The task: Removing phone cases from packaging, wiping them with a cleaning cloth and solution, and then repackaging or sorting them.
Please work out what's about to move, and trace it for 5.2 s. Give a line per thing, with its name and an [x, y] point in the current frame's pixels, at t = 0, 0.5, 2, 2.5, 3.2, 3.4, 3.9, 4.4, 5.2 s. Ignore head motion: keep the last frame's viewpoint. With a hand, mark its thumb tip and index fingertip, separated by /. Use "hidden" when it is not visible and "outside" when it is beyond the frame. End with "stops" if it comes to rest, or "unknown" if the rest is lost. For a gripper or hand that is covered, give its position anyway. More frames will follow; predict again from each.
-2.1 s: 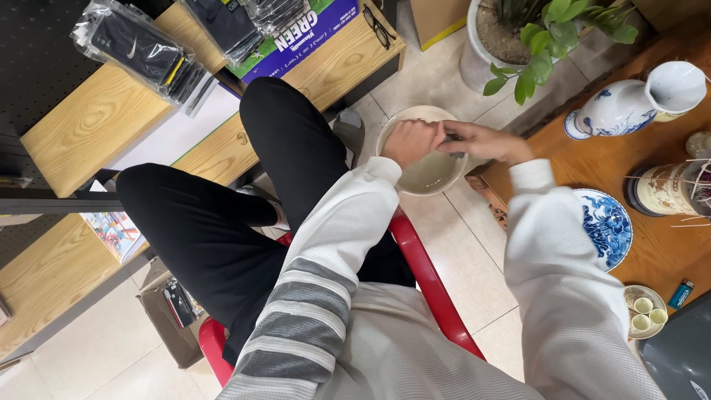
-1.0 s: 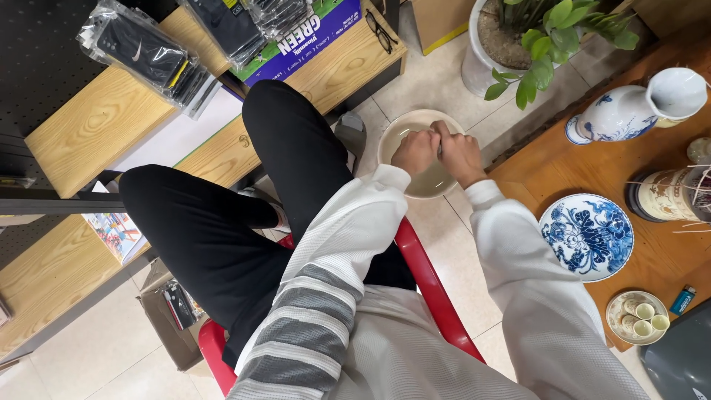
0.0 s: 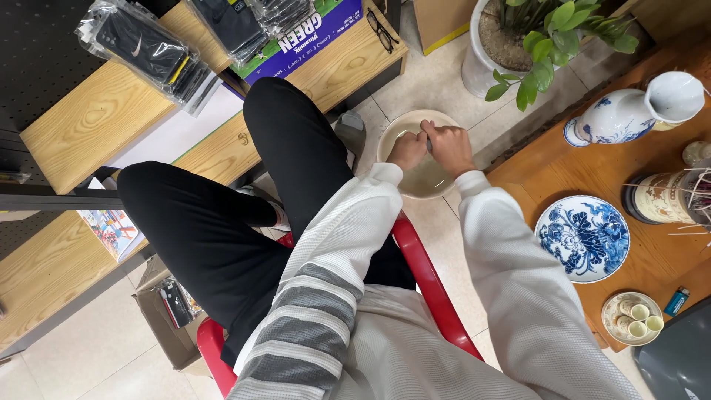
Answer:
grey cleaning cloth: [429, 144] [387, 120] [225, 184] [236, 175] [233, 179] [232, 182] [232, 181] [244, 162] [208, 198]
black Nike phone case in plastic sleeve: [139, 46] [139, 46] [139, 46] [139, 46] [138, 52] [138, 53] [137, 47] [113, 98] [206, 153]
left hand: [423, 136]/[424, 157] [392, 140]/[381, 107] [232, 177]/[215, 166] [150, 92]/[164, 102] [152, 83]/[153, 96] [153, 83]/[141, 92] [142, 69]/[153, 76] [125, 138]/[109, 141] [214, 197]/[195, 169]
right hand: [432, 125]/[426, 128] [390, 135]/[390, 116] [207, 189]/[214, 183] [225, 171]/[228, 162] [222, 173]/[225, 168] [221, 175]/[223, 170] [223, 175]/[224, 171] [237, 158]/[247, 160] [229, 196]/[198, 197]

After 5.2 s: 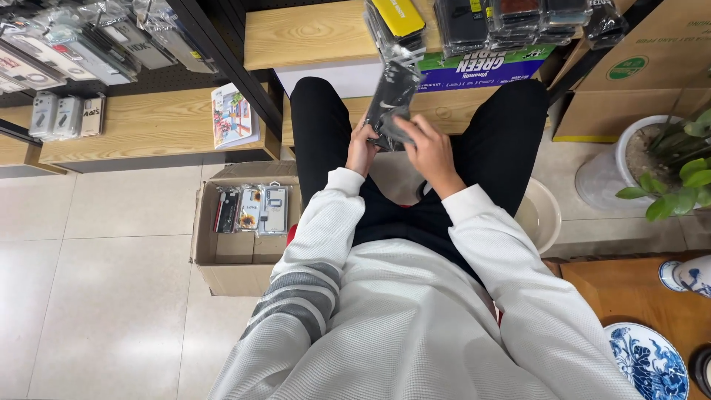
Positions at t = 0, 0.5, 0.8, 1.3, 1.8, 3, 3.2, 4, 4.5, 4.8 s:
grey cleaning cloth: [396, 127] [390, 134] [428, 107] [408, 118] [390, 138] [391, 131] [425, 108] [428, 109] [390, 135] [425, 109]
black Nike phone case in plastic sleeve: [393, 100] [389, 103] [404, 112] [396, 109] [389, 108] [403, 113] [408, 124] [404, 122] [386, 109] [395, 115]
left hand: [379, 134]/[377, 106] [377, 134]/[375, 104] [390, 142]/[395, 105] [380, 140]/[384, 111] [371, 122]/[377, 112] [373, 114]/[397, 124] [387, 119]/[405, 125] [379, 118]/[401, 127] [377, 114]/[382, 106] [387, 118]/[390, 116]
right hand: [408, 136]/[393, 120] [405, 143]/[385, 131] [437, 121]/[429, 101] [420, 133]/[406, 111] [403, 145]/[383, 128] [406, 139]/[385, 120] [433, 123]/[425, 97] [436, 121]/[428, 96] [407, 141]/[386, 124] [436, 121]/[424, 97]

